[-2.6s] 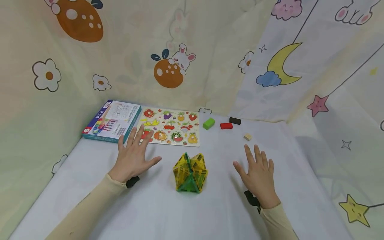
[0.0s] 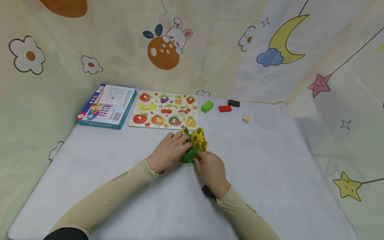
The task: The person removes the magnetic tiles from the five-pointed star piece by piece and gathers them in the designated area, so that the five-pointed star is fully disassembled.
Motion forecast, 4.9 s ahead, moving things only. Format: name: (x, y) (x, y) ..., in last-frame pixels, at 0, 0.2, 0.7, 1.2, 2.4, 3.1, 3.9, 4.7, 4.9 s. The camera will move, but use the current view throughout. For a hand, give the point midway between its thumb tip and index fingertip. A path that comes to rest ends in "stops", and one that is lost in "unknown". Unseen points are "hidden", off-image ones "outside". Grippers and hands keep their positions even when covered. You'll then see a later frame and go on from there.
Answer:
dark green triangle tile: (189, 156) (189, 155) (191, 155) (191, 155) (190, 155) (183, 188) (175, 195) stops
right hand: (197, 158) (196, 157) (198, 157) (199, 160) (199, 166) (189, 194) (183, 189) (191, 160) (189, 158)

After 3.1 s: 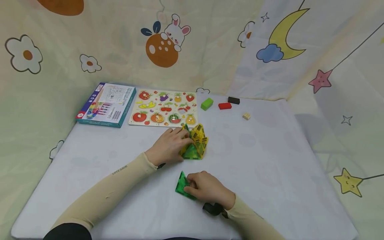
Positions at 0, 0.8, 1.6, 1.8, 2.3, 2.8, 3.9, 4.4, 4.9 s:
dark green triangle tile: (183, 186) (175, 193) stops
dark green triangle tile: (191, 152) (191, 152) (190, 150) (190, 150) (191, 151) (189, 153) (203, 186) (198, 190) (198, 189)
right hand: (189, 192) (183, 186) (190, 158) (188, 156) (194, 156) (192, 158) (205, 184) (198, 185) (194, 165)

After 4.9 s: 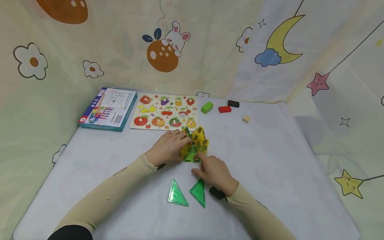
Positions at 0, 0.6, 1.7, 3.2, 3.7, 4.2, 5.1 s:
light green triangle tile: (192, 155) (190, 155) (190, 156) (229, 167) (232, 167) stops
left hand: (188, 152) (188, 152) (187, 152) (182, 134) (185, 136) (184, 138) (181, 148)
right hand: (194, 167) (194, 152) (193, 157) (235, 161) (194, 164) (187, 162) (197, 161)

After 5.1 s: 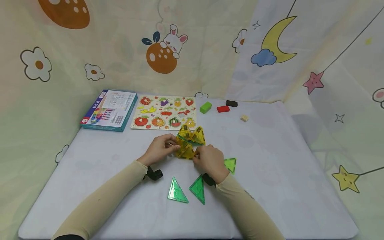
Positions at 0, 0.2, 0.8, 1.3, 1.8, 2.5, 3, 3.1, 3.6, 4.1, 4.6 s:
yellow triangle tile: hidden hidden hidden (193, 149) (196, 148) (214, 143) (225, 142) (227, 141) (232, 140) stops
left hand: (180, 146) (181, 147) (185, 144) (190, 150) stops
right hand: (196, 159) (198, 157) (197, 153) (196, 152) (198, 152) (216, 147) (228, 145) (231, 144) (237, 142) (232, 139) (199, 146)

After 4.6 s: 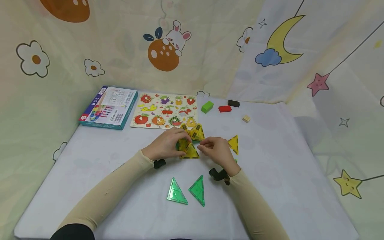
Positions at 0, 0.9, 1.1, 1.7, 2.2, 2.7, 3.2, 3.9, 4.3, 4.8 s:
yellow triangle tile: hidden (192, 149) (192, 149) (195, 149) (197, 149) (198, 151) (244, 147) (256, 156) stops
right hand: (200, 147) (190, 149) (192, 149) (194, 148) (195, 149) (202, 150) (249, 145) (266, 151) (237, 145) (196, 147)

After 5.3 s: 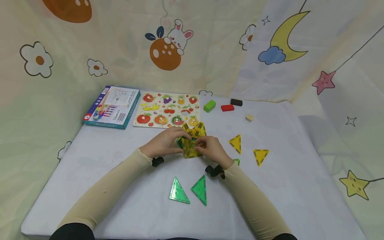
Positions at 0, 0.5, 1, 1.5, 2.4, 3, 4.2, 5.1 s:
yellow triangle tile: (191, 151) (192, 152) (213, 164) (225, 187) (224, 191) stops
left hand: (188, 147) (188, 147) (189, 148) (189, 147) (182, 131) (184, 135) (178, 148) (189, 150)
right hand: (196, 147) (196, 149) (214, 161) (226, 183) (198, 153) (189, 155) (194, 152) (193, 151)

